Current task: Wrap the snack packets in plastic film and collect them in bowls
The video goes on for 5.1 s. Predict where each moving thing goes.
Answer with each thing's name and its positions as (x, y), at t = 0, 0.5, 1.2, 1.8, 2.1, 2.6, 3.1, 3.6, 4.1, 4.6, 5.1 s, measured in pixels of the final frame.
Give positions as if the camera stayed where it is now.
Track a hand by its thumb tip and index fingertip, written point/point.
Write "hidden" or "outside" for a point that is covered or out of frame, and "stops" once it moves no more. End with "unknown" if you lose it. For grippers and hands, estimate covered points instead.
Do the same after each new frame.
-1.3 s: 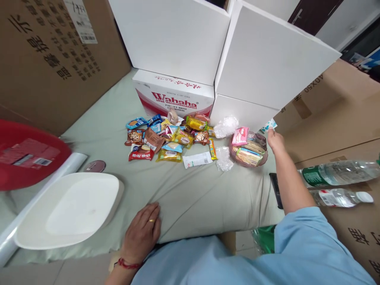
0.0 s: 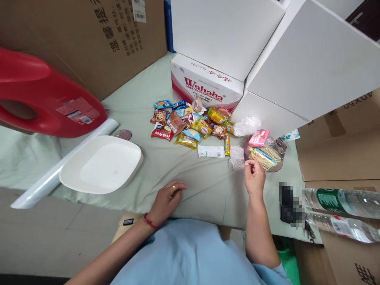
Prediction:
clear plastic film sheet: (237, 154) (236, 156) (201, 191) (191, 178) (191, 181) (193, 184) (193, 183) (192, 184) (195, 183) (194, 184) (196, 186)
left hand: (180, 190)/(186, 191) (178, 190)/(184, 191) (183, 184)/(184, 187) (178, 175)/(178, 180) (171, 170)/(170, 174) (187, 186)/(178, 198) (187, 186)/(188, 195) (183, 190)/(183, 182) (180, 179)/(178, 170) (174, 165)/(179, 170) (176, 169)/(177, 175)
right hand: (246, 163)/(242, 161) (243, 158)/(241, 159) (213, 187)/(214, 187) (200, 192)/(192, 191) (207, 198)/(198, 197) (205, 203)/(197, 193) (202, 204)/(194, 202) (222, 179)/(218, 180) (212, 178)/(212, 179) (221, 199)/(222, 187) (214, 167)/(212, 168)

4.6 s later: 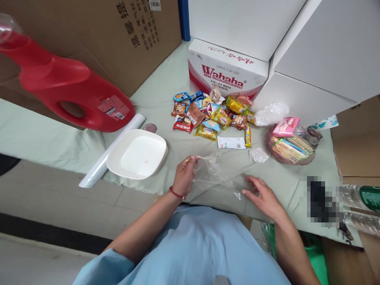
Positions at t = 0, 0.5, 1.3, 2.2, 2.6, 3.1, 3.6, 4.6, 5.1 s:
light blue snack packet: (211, 125) (211, 125) (211, 125) (211, 125) (211, 125) (211, 125) (211, 125) (232, 173) (215, 170)
left hand: (197, 155)/(200, 160) (199, 159)/(199, 165) (188, 153)/(187, 163) (194, 156)/(196, 144) (193, 178)/(196, 164) (196, 169)/(202, 158) (193, 169)/(195, 155) (204, 170)/(205, 156) (193, 171)/(198, 159)
right hand: (243, 190)/(243, 178) (235, 157)/(233, 159) (245, 167)/(241, 166) (241, 170)/(238, 170) (247, 168)/(245, 166) (221, 180)/(217, 169) (237, 156)/(234, 151) (238, 176)/(241, 178) (218, 178)/(214, 163)

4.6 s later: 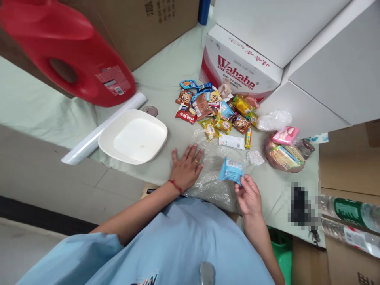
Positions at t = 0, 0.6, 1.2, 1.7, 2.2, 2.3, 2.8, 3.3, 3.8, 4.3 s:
clear plastic film sheet: (214, 176) (214, 176) (214, 169) (213, 169) (217, 163) (218, 164) (214, 161) (214, 163) stops
light blue snack packet: (232, 172) (214, 166) (217, 168) (217, 168) (217, 168) (217, 168) (217, 167) (216, 166) (213, 166) (211, 166)
left hand: (203, 164)/(206, 151) (192, 164)/(199, 153) (170, 182)/(187, 173) (178, 177)/(181, 179) (192, 147)/(192, 144) (189, 148)/(189, 141) (209, 175)/(219, 169) (209, 175)/(218, 169) (184, 152)/(188, 149) (201, 163)/(200, 162)
right hand: (237, 175)/(238, 178) (215, 174)/(214, 159) (224, 198)/(224, 186) (234, 195)/(229, 197) (246, 168)/(242, 166) (246, 168)/(241, 165) (228, 154)/(224, 147) (222, 154)/(217, 153) (214, 176)/(202, 170) (212, 175)/(203, 173)

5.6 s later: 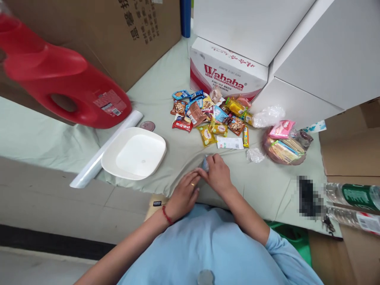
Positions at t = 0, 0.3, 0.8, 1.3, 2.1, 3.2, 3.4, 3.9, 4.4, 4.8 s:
pink translucent bowl of wrapped snacks: (286, 146) (286, 146) (286, 146) (286, 146) (286, 146) (310, 153) (313, 147) (318, 139) stops
clear plastic film sheet: (205, 164) (209, 159) (224, 183) (316, 133) (340, 130) stops
light blue snack packet: (205, 164) (209, 159) (225, 183) (316, 133) (340, 130) stops
clear plastic film sheet: (255, 155) (255, 155) (255, 155) (255, 155) (255, 155) (255, 155) (255, 155) (255, 155) (255, 155) (243, 160)
left hand: (197, 188)/(204, 178) (192, 180)/(196, 177) (227, 188)/(226, 183) (205, 183)/(208, 178) (203, 184)/(208, 181) (203, 184)/(208, 181) (203, 184)/(208, 181) (203, 183)/(208, 180) (203, 184)/(209, 181) (207, 180)/(209, 179)
right hand: (199, 167)/(205, 163) (210, 169)/(206, 164) (231, 187)/(226, 179) (339, 123)/(324, 122) (319, 126)/(309, 121) (298, 163)/(298, 164) (302, 156)/(302, 157) (306, 148)/(308, 148) (279, 150)/(277, 147) (247, 164)/(245, 163)

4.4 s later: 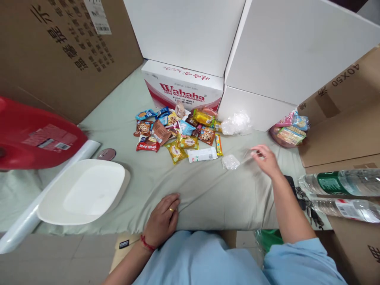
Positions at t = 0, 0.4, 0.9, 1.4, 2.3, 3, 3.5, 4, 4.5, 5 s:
clear plastic film sheet: (230, 162) (216, 171) (189, 191) (200, 207) (196, 191) (180, 188) (181, 192) (193, 193) stops
left hand: (175, 208)/(183, 203) (177, 203)/(181, 202) (174, 192)/(175, 194) (190, 196)/(191, 197) (179, 190)/(179, 192) (164, 184)/(165, 186) (164, 187)/(165, 189) (165, 183)/(167, 185) (161, 185)/(163, 185) (169, 192)/(170, 190)
right hand: (252, 153)/(250, 149) (219, 175)/(219, 174) (202, 193)/(205, 189) (200, 201)/(202, 201) (212, 188)/(214, 190) (214, 187)/(214, 189) (195, 183)/(199, 186) (221, 190)/(226, 190) (236, 187)/(240, 190) (215, 179)/(216, 171)

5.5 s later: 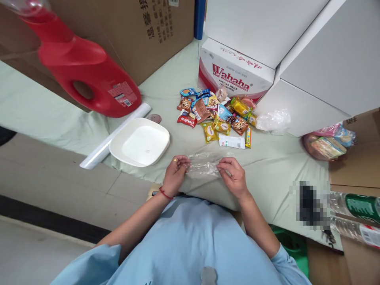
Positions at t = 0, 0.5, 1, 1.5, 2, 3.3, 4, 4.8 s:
clear plastic film sheet: (203, 166) (221, 176) (227, 175) (227, 177) (223, 175) (228, 171) (223, 172) (219, 172)
light blue snack packet: (224, 112) (224, 112) (224, 112) (224, 112) (224, 112) (224, 112) (224, 112) (246, 115)
left hand: (187, 164)/(186, 159) (218, 164)/(216, 156) (207, 153)/(206, 154) (216, 180)/(231, 177) (201, 158)/(206, 152) (206, 178)/(212, 164) (203, 163)/(209, 152) (204, 163)/(208, 152)
right hand: (221, 168)/(215, 168) (223, 193)/(213, 193) (255, 205)/(247, 203) (233, 168)/(225, 152) (237, 158)/(236, 158) (261, 168)/(260, 170) (258, 174)/(257, 177) (253, 114)/(253, 118)

